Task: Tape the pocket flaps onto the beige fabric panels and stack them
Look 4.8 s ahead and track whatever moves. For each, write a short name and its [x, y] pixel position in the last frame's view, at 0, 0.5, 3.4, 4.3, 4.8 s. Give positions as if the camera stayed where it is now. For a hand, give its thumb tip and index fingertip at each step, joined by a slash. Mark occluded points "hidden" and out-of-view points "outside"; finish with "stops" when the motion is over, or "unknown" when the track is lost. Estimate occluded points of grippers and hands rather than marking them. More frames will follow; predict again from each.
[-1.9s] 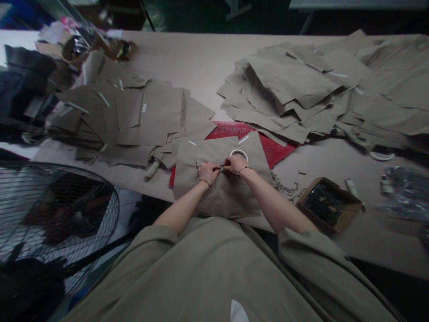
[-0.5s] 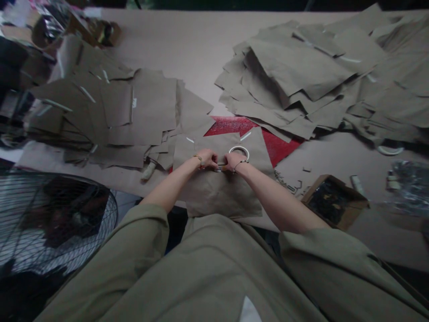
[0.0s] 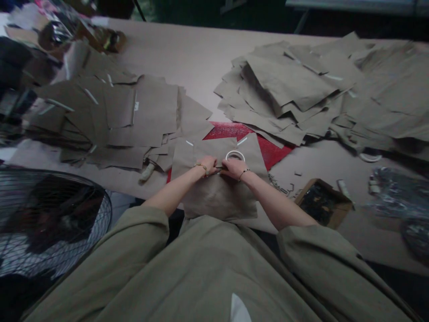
white tape roll: [235, 159] [238, 186] [363, 186] [333, 201] [276, 175]
left hand: [218, 171]/[215, 167] [234, 189]/[235, 190] [213, 206]/[215, 205] [238, 186]/[235, 180] [220, 173]/[222, 169]
right hand: [221, 171]/[223, 166] [236, 193]/[237, 176] [331, 187]/[333, 184] [309, 198]/[309, 196] [225, 169]/[226, 169]

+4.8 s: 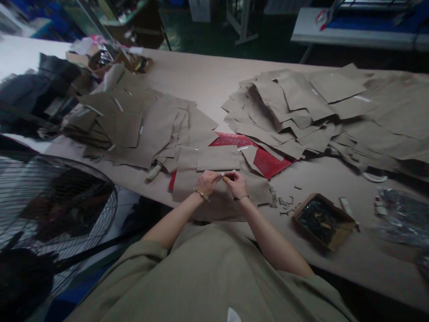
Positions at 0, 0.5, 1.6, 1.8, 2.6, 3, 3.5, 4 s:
white tape roll: [273, 185] [236, 164] stops
left hand: [220, 178]/[222, 175] [217, 175]/[218, 173] [216, 173]/[217, 171] [217, 174]/[217, 172] [217, 174]/[218, 173] [217, 175]/[218, 174] [217, 175]/[218, 174] [217, 175]/[213, 171]

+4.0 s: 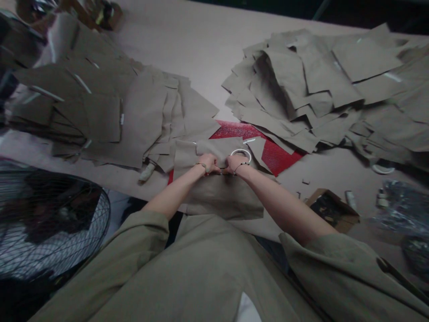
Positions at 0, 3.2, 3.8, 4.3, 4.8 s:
white tape roll: [241, 157] hidden [355, 230] [356, 222] [251, 199]
beige fabric panel with pocket flap: [221, 178] hidden [307, 86] stops
beige fabric panel with pocket flap: hidden [145, 117] [219, 181] stops
left hand: [220, 173]/[215, 168] [153, 124]/[154, 122] [222, 223]/[224, 216] [224, 177]/[215, 173] [236, 205]/[237, 196]

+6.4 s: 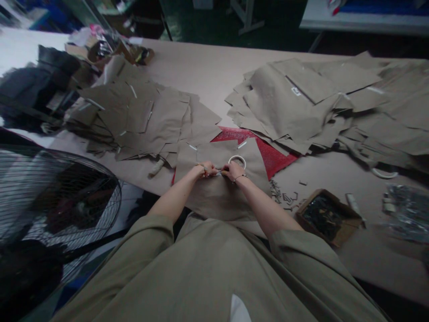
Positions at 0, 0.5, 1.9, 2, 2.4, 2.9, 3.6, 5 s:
white tape roll: [237, 164] [237, 163] [235, 165] [235, 164] [235, 165] [236, 165] [236, 164] [277, 171]
left hand: [217, 173]/[213, 176] [218, 172]/[214, 175] [214, 173]/[214, 172] [215, 173]/[215, 172] [216, 173]/[215, 172] [216, 174]/[218, 172] [217, 175]/[219, 172] [188, 136]/[182, 133]
right hand: [221, 172]/[222, 171] [221, 172]/[223, 171] [218, 173]/[220, 172] [219, 173]/[220, 172] [218, 172]/[220, 171] [220, 175]/[221, 171] [222, 173]/[223, 171] [253, 166]/[264, 162]

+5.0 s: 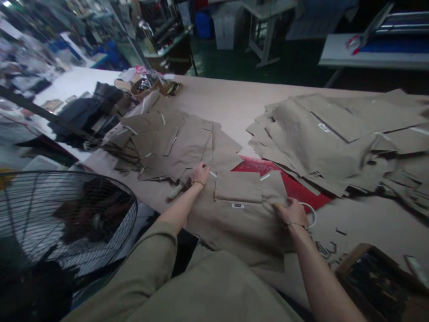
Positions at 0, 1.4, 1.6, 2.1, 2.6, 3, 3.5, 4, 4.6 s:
white tape roll: [306, 215] hidden [401, 297] [271, 213] [269, 211] stops
beige fabric panel with pocket flap: [238, 211] [312, 141] stops
left hand: [208, 165]/[203, 161] [237, 223]/[236, 222] [239, 216]/[239, 211] [237, 209]/[238, 206] [238, 208]/[238, 205] [239, 208]/[241, 208] [238, 209]/[240, 210] stops

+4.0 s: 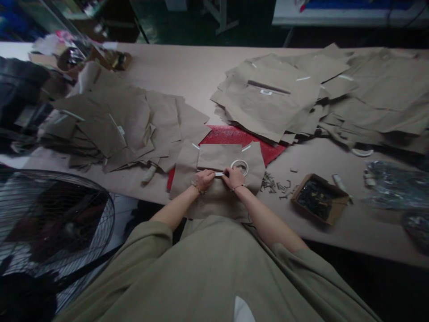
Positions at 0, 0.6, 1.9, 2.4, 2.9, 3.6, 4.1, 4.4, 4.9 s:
white tape roll: [239, 167] [239, 168] [338, 210] [315, 190] [304, 182] [244, 181] [243, 165] [236, 166] [237, 166]
right hand: [222, 175]/[224, 173] [222, 175]/[223, 174] [307, 196]/[311, 195] [293, 189]/[292, 187] [282, 189]/[283, 188] [238, 190]/[240, 190] [228, 175]/[227, 172] [222, 174]/[222, 173] [222, 174]/[222, 173]

